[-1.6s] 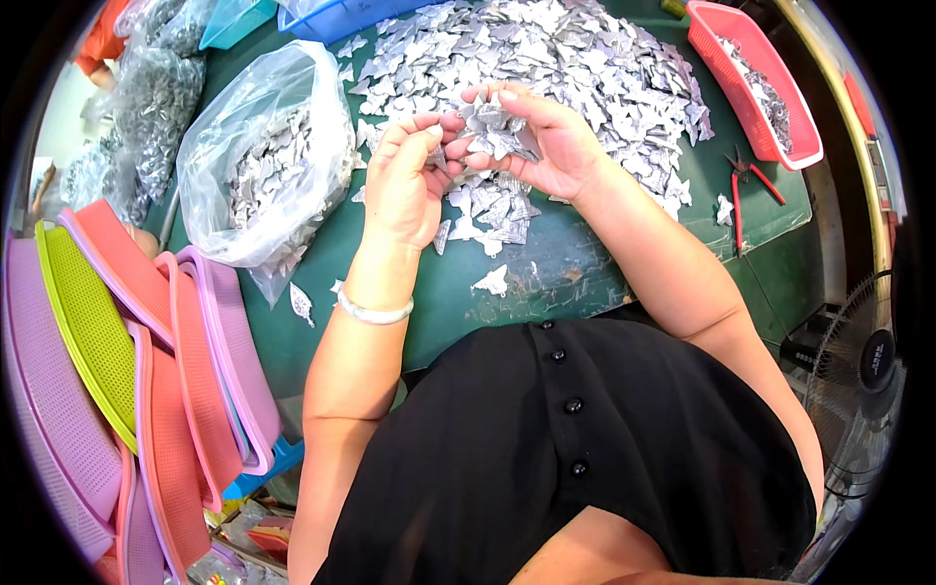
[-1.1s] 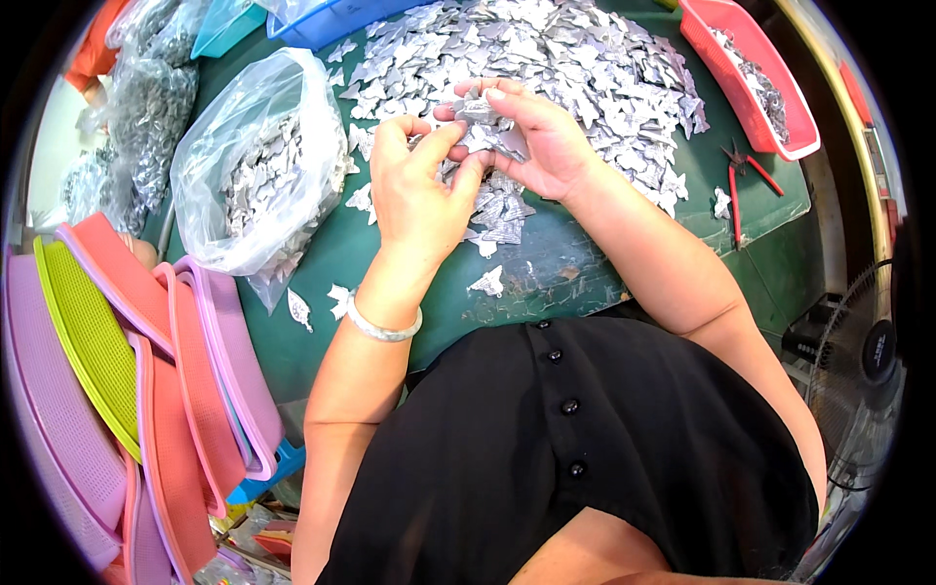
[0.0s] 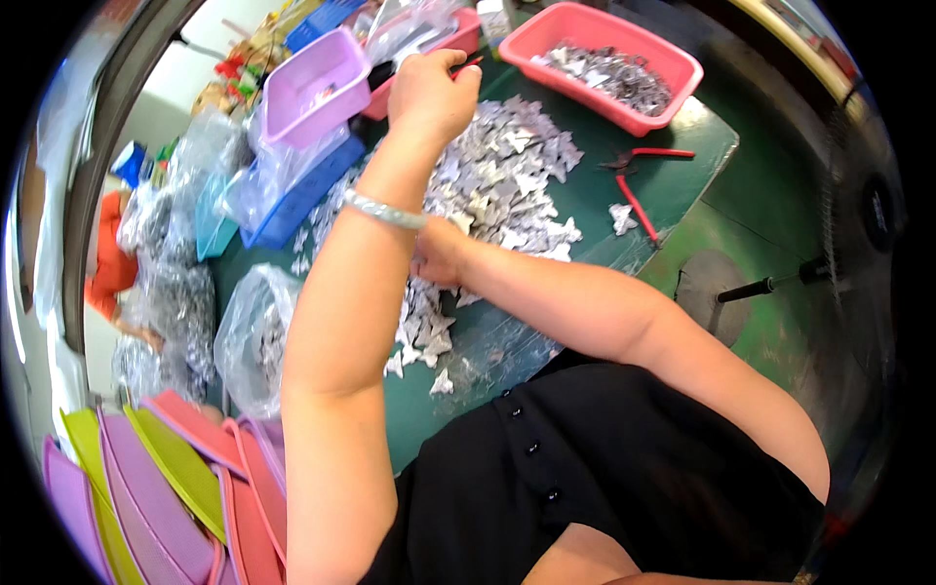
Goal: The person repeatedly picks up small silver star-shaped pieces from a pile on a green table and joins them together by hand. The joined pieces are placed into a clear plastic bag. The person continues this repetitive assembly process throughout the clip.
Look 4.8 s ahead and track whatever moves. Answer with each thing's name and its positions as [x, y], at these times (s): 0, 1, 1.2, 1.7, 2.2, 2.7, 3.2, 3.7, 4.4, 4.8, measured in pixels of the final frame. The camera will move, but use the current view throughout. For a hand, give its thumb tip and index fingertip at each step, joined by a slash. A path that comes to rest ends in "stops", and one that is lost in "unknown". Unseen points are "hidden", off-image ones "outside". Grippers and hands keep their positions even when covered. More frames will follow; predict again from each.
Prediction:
handful of silver butterfly-shaped pieces: hidden [393, 266] [392, 268] [391, 272] [394, 278] [393, 278] [405, 280] stops
small stack of silver pieces: hidden hidden [353, 288] [353, 292] [354, 290] [355, 289] [354, 292] [352, 297] [383, 275] [361, 274]
left hand: [472, 69]/[459, 63] [358, 261]/[360, 260] [342, 272]/[347, 266] [348, 274]/[353, 260] [367, 265]/[369, 262] [342, 273]/[351, 270] [388, 277]/[382, 259] [333, 272]/[347, 269] [381, 258]/[384, 256] [349, 256]/[353, 256]
right hand: [393, 217]/[373, 219] [387, 226]/[373, 253] [385, 227]/[368, 256] [381, 232]/[368, 260] [380, 238]/[370, 266] [380, 235]/[371, 268] [380, 244]/[373, 265] [390, 217]/[371, 262] [384, 221]/[372, 269] [385, 220]/[373, 271]

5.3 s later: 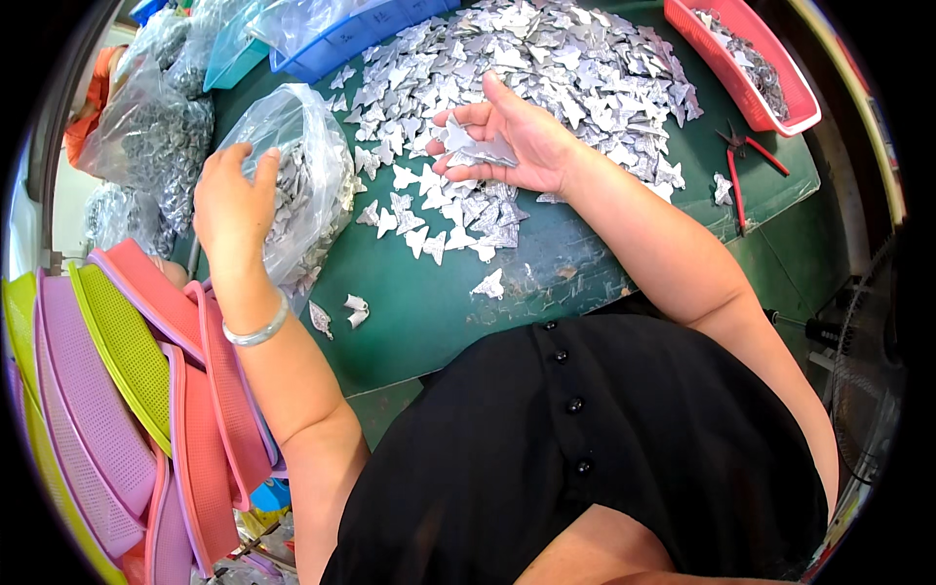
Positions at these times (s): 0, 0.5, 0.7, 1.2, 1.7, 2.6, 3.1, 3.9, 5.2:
handful of silver butterfly-shaped pieces: [475, 146] [502, 156] [486, 153] [465, 141] [464, 138] [460, 127] [454, 137] [449, 140] [456, 157]
left hand: [264, 151]/[242, 147] [491, 167]/[495, 148] [472, 157]/[468, 145] [424, 151]/[418, 142] [473, 158]/[458, 160] [450, 151]/[445, 157] [454, 150]/[453, 157] [438, 148]/[435, 143] [436, 147]/[443, 142]
right hand: [492, 74]/[435, 124] [488, 78]/[439, 122] [485, 84]/[439, 126] [486, 85]/[439, 106] [481, 101]/[444, 100] [478, 143]/[444, 99] [477, 148]/[432, 92] [468, 148]/[437, 84] [494, 136]/[460, 59]

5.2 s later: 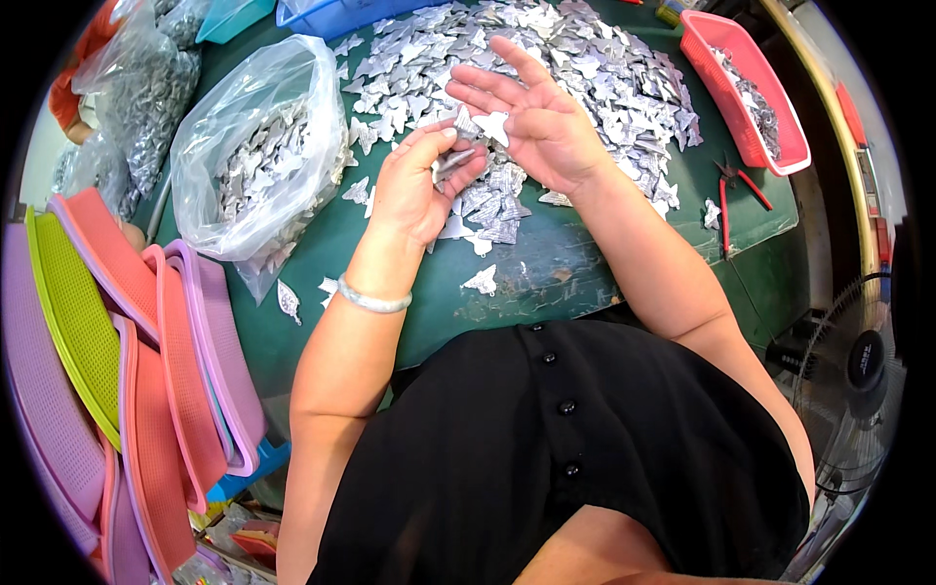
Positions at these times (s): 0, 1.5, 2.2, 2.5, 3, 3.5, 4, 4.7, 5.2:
handful of silver butterfly-shaped pieces: [468, 142] [254, 113] hidden hidden hidden hidden hidden hidden hidden
handful of silver butterfly-shaped pieces: hidden hidden hidden hidden hidden [601, 65] [583, 94] [591, 140] [647, 121]
left hand: [449, 128]/[454, 125] [231, 98]/[249, 71] [409, 108]/[411, 91] [442, 125]/[443, 111] [520, 142]/[518, 118] [501, 149]/[506, 127] [516, 151]/[521, 136] [524, 124]/[528, 90] [551, 139]/[548, 88]
right hand: [515, 127]/[492, 44] [527, 105]/[532, 89] [541, 115]/[547, 106] [542, 111]/[551, 106] [562, 69]/[567, 68] [602, 26]/[582, 33] [576, 63]/[544, 44] [563, 92]/[546, 101] [634, 80]/[629, 91]

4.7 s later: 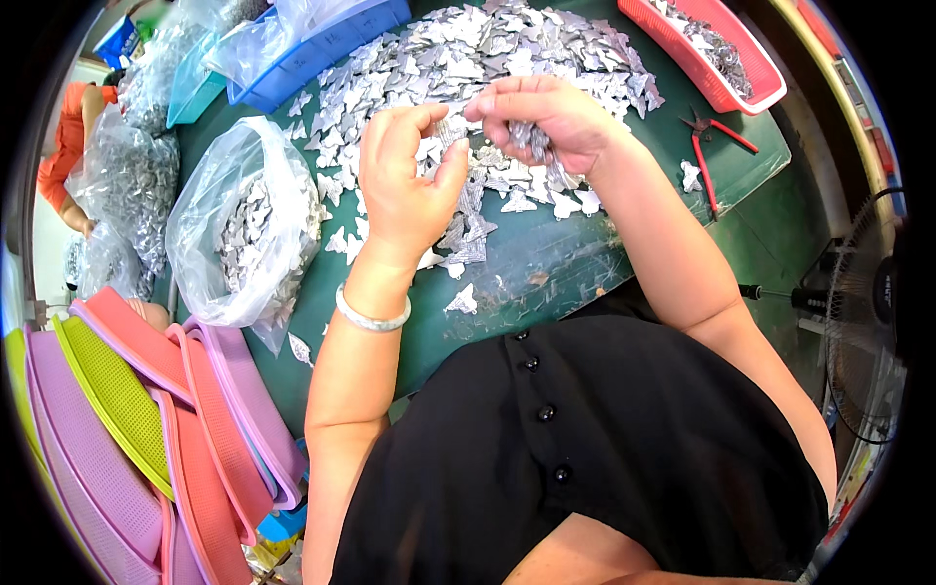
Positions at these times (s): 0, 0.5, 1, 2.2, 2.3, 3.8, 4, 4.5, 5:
handful of silver butterfly-shaped pieces: [529, 140] [588, 101] [587, 39] [460, 130] [459, 131] [432, 152] [432, 149] [431, 154] [444, 147]
left hand: [457, 147]/[446, 115] [487, 153]/[466, 106] [473, 146]/[472, 129] [406, 165]/[422, 155] [405, 164]/[420, 156] [392, 161]/[400, 166] [395, 165]/[396, 166] [414, 172]/[410, 169] [416, 165]/[416, 168]
right hand: [487, 102]/[476, 115] [562, 62]/[561, 76] outside/[551, 1] [475, 70]/[431, 92] [474, 71]/[430, 93] [435, 144]/[410, 109] [437, 138]/[413, 105] [432, 140]/[405, 108] [435, 103]/[408, 104]

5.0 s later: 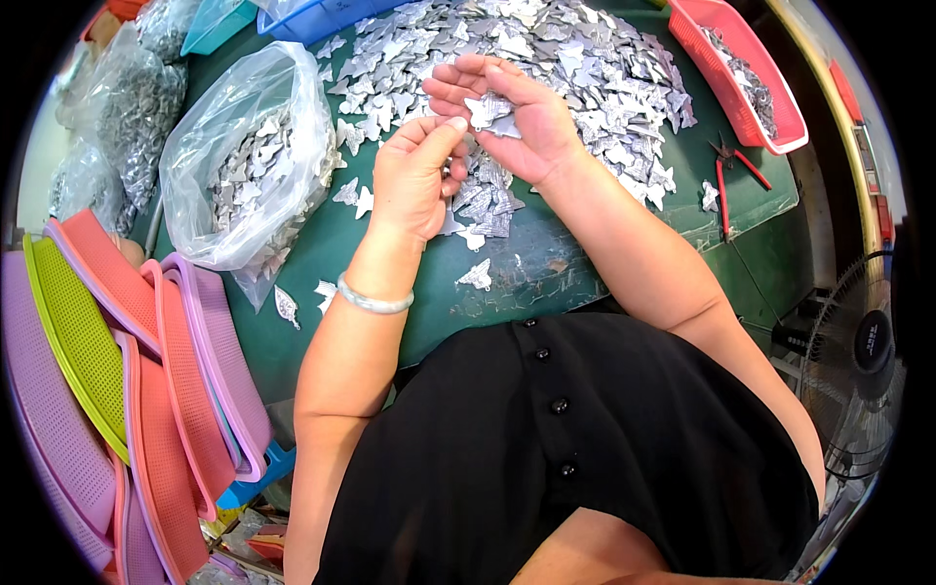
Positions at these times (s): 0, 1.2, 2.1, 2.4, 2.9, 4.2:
handful of silver butterfly-shaped pieces: [491, 114] [491, 117] [493, 115] [487, 126] [464, 144] [235, 107]
left hand: [459, 125]/[456, 129] [464, 128]/[460, 134] [454, 123]/[450, 114] [475, 131]/[463, 123] [463, 134]/[459, 117] [263, 78]/[253, 80]
right hand: [494, 68]/[463, 63] [484, 108]/[460, 63] [503, 59]/[452, 54] [488, 69]/[444, 68] [515, 42]/[456, 58] [578, 144]/[577, 85]

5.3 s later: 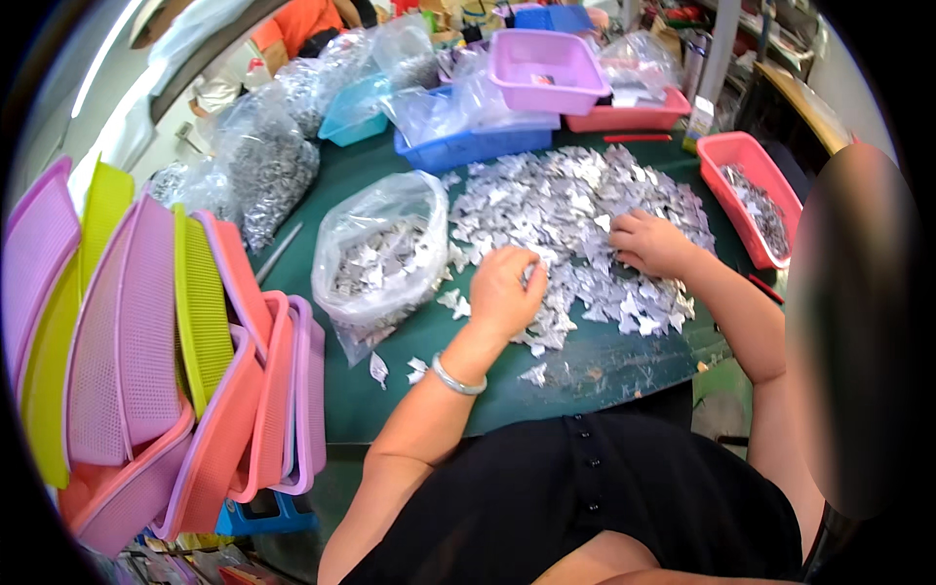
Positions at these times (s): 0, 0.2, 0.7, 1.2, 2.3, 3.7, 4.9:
handful of silver butterfly-shaped pieces: hidden [619, 226] [597, 210] [549, 267] [549, 273] [548, 278] [556, 267]
left hand: [539, 267]/[535, 264] [538, 272]/[534, 270] [525, 265]/[524, 264] [529, 260]/[523, 250] [490, 247]/[493, 247] [529, 265]/[525, 264] [516, 263]/[518, 261]
right hand: [623, 260]/[616, 246] [623, 239]/[621, 227] [600, 190]/[592, 189] [549, 239]/[535, 236] [548, 247]/[527, 243] [541, 249]/[529, 252] [549, 240]/[541, 233]

